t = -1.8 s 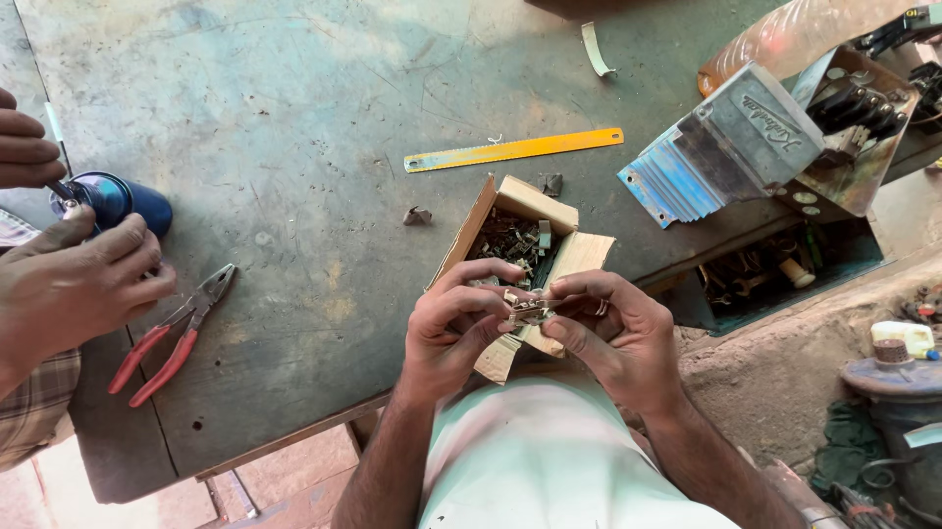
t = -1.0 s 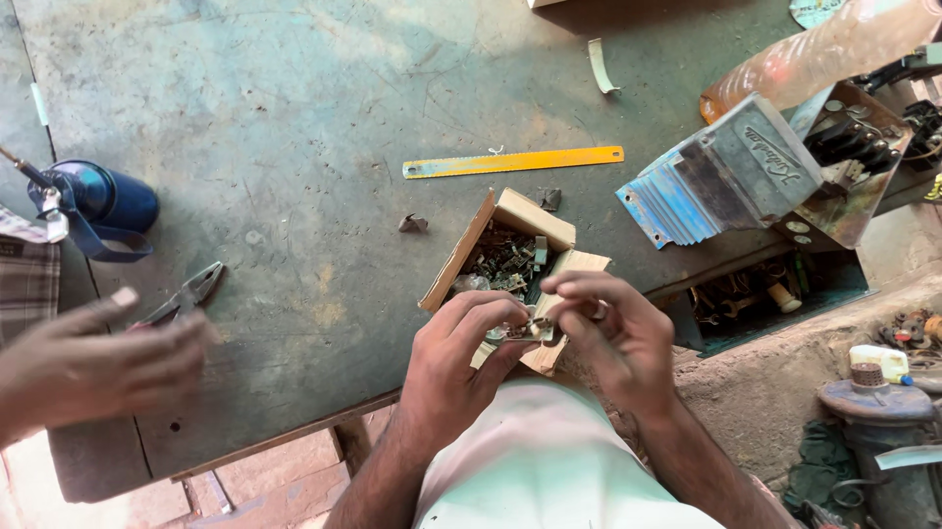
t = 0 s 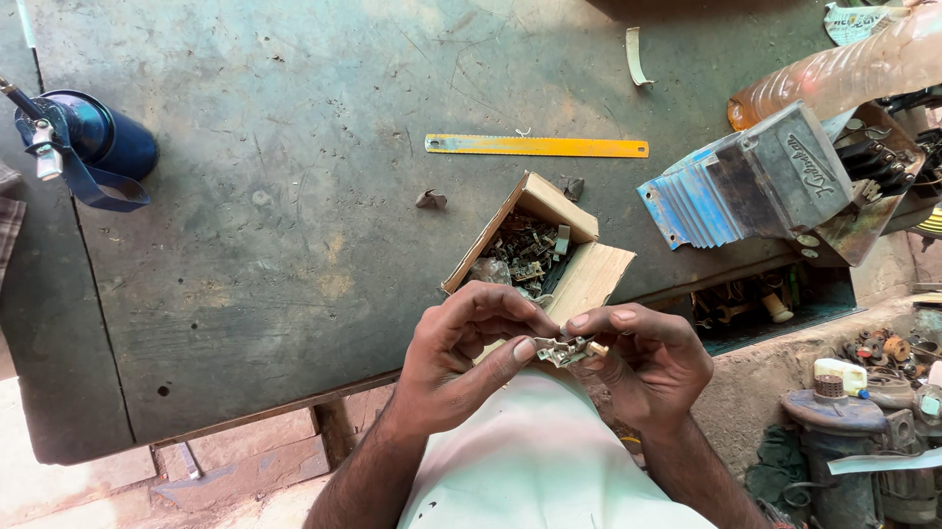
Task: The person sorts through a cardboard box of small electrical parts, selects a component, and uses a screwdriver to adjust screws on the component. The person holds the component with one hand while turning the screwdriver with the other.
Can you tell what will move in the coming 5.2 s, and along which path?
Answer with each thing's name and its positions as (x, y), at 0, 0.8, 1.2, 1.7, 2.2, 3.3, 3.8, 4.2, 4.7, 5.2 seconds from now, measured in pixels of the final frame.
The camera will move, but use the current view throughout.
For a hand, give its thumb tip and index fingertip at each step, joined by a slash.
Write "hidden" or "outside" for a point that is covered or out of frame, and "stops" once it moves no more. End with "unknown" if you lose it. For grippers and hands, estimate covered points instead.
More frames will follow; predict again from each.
small metal contact assembly: (564, 350) (553, 328) (546, 320) (562, 334) (558, 324) (553, 330) (543, 331) (473, 291) (460, 279) (462, 284)
grey metal contact bracket: (562, 238) (562, 238) (562, 238) (562, 238) (562, 238) (562, 238) (562, 238) (562, 238) (559, 252) (556, 266)
left hand: (526, 346)/(527, 311) (521, 331)/(523, 297) (550, 338)/(529, 281) (539, 342)/(539, 313) (523, 330)/(534, 307) (535, 338)/(534, 308) (547, 361)/(533, 310) (487, 300)/(470, 266) (467, 287)/(433, 242) (473, 289)/(432, 242)
right hand: (596, 356)/(619, 316) (585, 342)/(608, 307) (572, 340)/(597, 308) (593, 346)/(615, 310) (583, 339)/(605, 299) (584, 345)/(603, 307) (571, 352)/(588, 314) (559, 303)/(562, 261) (549, 247)/(551, 209) (565, 258)/(574, 246)

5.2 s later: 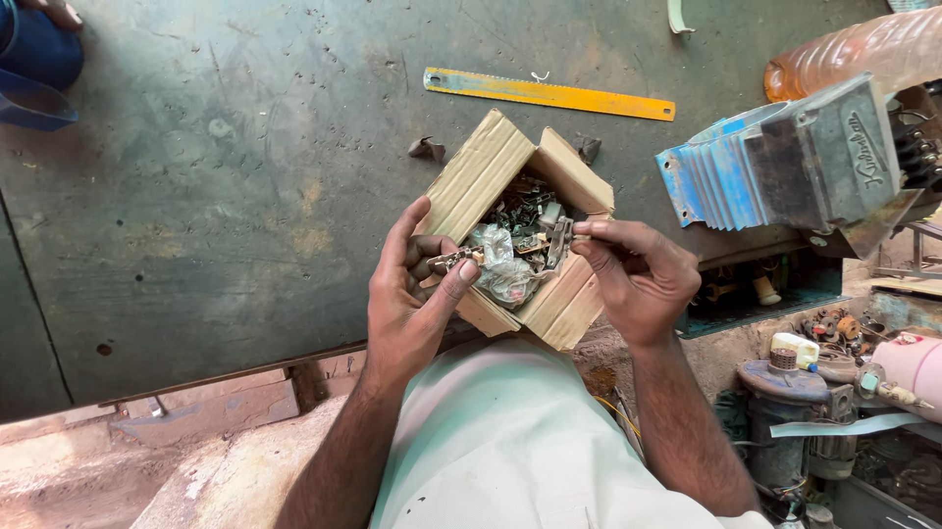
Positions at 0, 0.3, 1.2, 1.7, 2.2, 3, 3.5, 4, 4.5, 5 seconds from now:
open cardboard box of parts: (523, 238) (529, 234) (557, 235) (588, 218) (573, 217) (559, 226) (581, 243) (556, 249) (560, 275) (688, 283)
small metal contact assembly: (456, 259) (457, 255) (496, 244) (595, 227) hidden hidden hidden hidden hidden hidden
grey metal contact bracket: (559, 240) (560, 238) (588, 234) (597, 229) (596, 232) (582, 234) (581, 236) (573, 243) (575, 268) hidden
left hand: (470, 267)/(423, 204) (473, 266)/(453, 231) (485, 239)/(504, 207) (603, 248)/(592, 194) (582, 281)/(579, 228) (558, 263)/(566, 211) (558, 265)/(568, 213) (545, 273)/(549, 227) (546, 293)/(555, 250) (646, 283)/(661, 239)
right hand: (581, 238)/(594, 226) (583, 238)/(593, 232) (605, 237)/(615, 227) (608, 239)/(619, 229) (608, 239)/(616, 227) (600, 247)/(615, 228) (808, 161)/outside (601, 236)/(611, 187) (602, 255)/(604, 217) (687, 301)/(698, 246)

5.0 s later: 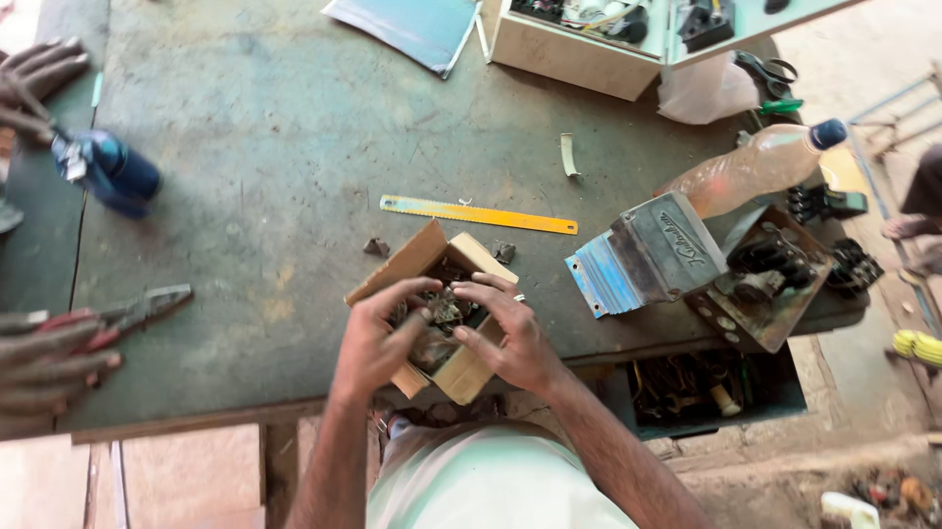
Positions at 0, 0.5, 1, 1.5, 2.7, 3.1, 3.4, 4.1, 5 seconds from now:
open cardboard box of parts: (449, 312) (475, 314) (435, 298) (417, 294) (387, 300) stops
copper contact piece: hidden hidden hidden hidden (416, 264) (428, 243) (436, 237) (437, 238) (440, 258)
small clear plastic bag: (430, 347) (430, 347) (430, 347) (437, 329) stops
left hand: (427, 313)/(435, 284) (456, 306)/(455, 279) (410, 288)/(409, 267) (384, 296)/(392, 285) (369, 342)/(356, 333) (365, 328)/(359, 315) stops
right hand: (461, 329)/(461, 289) (502, 328)/(498, 290) (470, 302)/(469, 267) (458, 293)/(457, 266) (424, 273)/(409, 252) (427, 258)/(426, 241) (436, 250)/(434, 234) (434, 253)/(435, 234) (444, 252)/(437, 237)

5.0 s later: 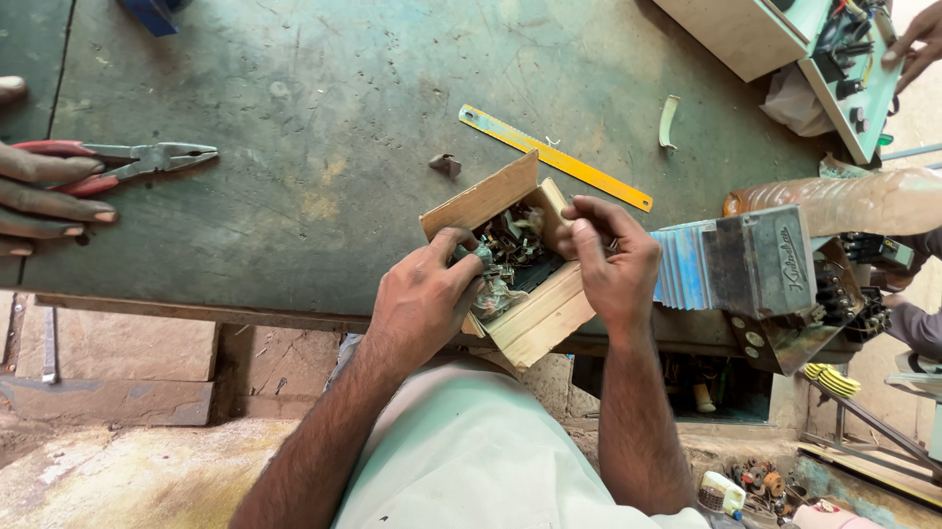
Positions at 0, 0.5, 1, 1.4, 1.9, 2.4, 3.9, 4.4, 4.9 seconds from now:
small brass contact piece: hidden hidden hidden hidden hidden hidden (511, 238) (569, 210) hidden
right hand: (579, 225)/(574, 205) (527, 268)/(534, 242) (542, 248)/(552, 232) (537, 253)/(554, 230) (556, 246)/(557, 220) (560, 231)/(556, 230) (529, 248)/(553, 233) (572, 242)/(606, 241) (535, 251)/(549, 237)

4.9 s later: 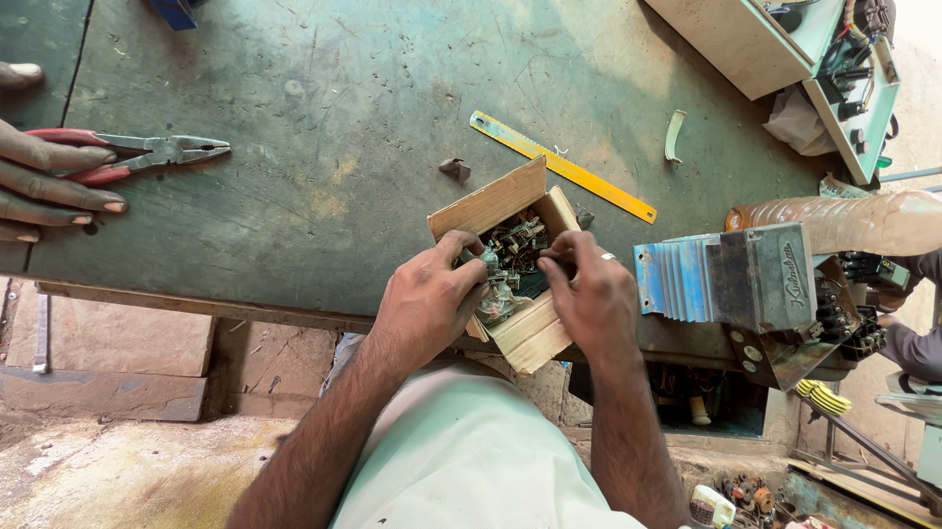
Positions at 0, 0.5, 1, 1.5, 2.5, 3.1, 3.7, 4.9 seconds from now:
switch component with yellow wire: hidden hidden hidden hidden (537, 261) (552, 270) (561, 274) (553, 280)
small clear plastic bag: (497, 294) (494, 291) (491, 294) (492, 300) (495, 300) hidden hidden (528, 306)
left hand: (483, 288)/(476, 276) (477, 290)/(472, 276) (475, 289)/(471, 277) (476, 295)/(472, 280) (478, 299)/(482, 274) (523, 297)/(517, 233) (539, 279)/(546, 276) (516, 278)/(542, 261)
right hand: (542, 259)/(556, 246) (523, 268)/(540, 225) (531, 266)/(552, 227) (532, 273)/(558, 234) (564, 270)/(609, 233) (585, 275)/(617, 240) (591, 284)/(592, 253) (573, 294)/(570, 259)

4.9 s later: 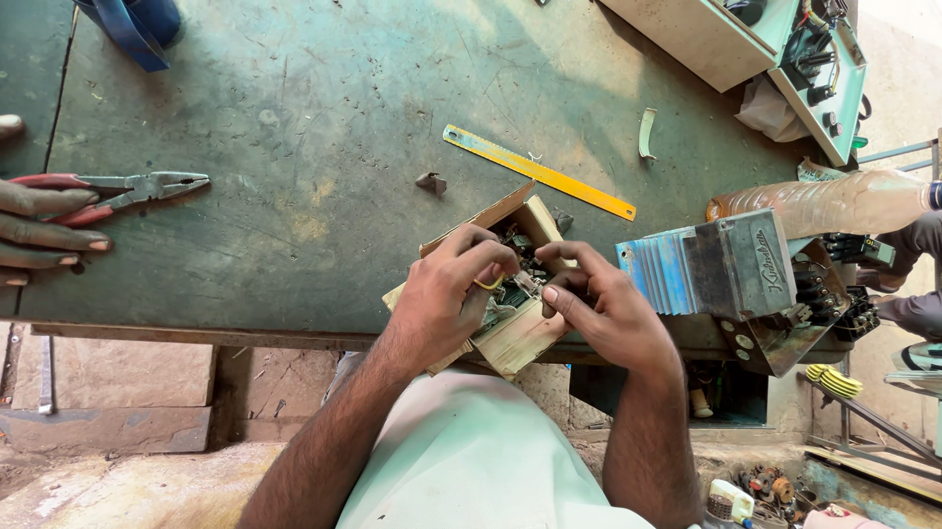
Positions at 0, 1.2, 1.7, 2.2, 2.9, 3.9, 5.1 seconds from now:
switch component with yellow wire: (523, 282) (558, 256) hidden hidden hidden hidden hidden
small clear plastic bag: (499, 309) (501, 302) (496, 302) (488, 306) (481, 308) (475, 321) (484, 315)
left hand: (486, 283)/(508, 265) (487, 277)/(491, 251) (477, 274)/(494, 242) (472, 300)/(481, 242) (455, 295)/(463, 265) (447, 311)/(462, 287) (461, 338)/(472, 327)
right hand: (544, 294)/(540, 260) (578, 271)/(579, 250) (535, 265)/(539, 239) (540, 277)/(537, 258) (528, 258)/(529, 232) (539, 255)/(551, 215) (510, 301)/(523, 285)

